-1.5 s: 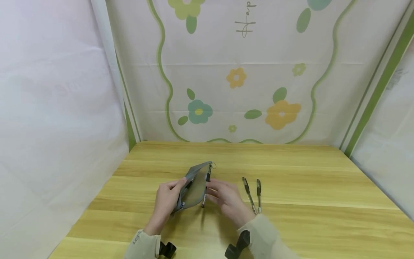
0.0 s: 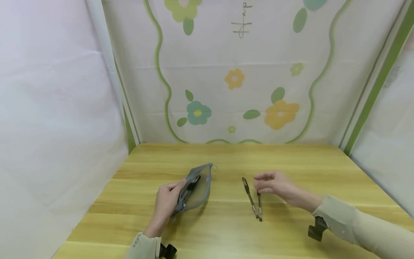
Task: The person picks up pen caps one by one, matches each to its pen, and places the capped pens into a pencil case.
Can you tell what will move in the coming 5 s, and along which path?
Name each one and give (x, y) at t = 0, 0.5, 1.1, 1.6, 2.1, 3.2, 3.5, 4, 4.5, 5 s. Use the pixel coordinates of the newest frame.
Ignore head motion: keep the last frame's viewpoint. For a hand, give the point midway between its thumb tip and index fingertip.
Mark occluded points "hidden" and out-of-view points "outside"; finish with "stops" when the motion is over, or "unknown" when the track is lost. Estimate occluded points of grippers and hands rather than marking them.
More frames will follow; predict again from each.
black capped pen: (250, 197) (249, 197) (242, 201) (241, 198) (243, 198) (207, 189) hidden hidden hidden hidden
right hand: (255, 183) (249, 185) (241, 198) (240, 201) (241, 200) (209, 191) (206, 188) (244, 178) (260, 185) (256, 193)

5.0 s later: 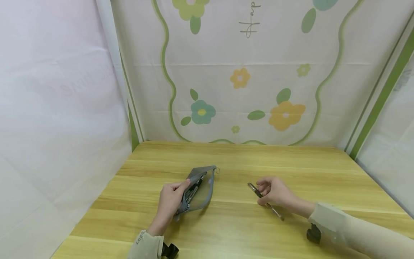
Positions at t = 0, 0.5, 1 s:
black capped pen: (266, 201) (267, 199) (259, 194)
right hand: (259, 195) (260, 196) (253, 189)

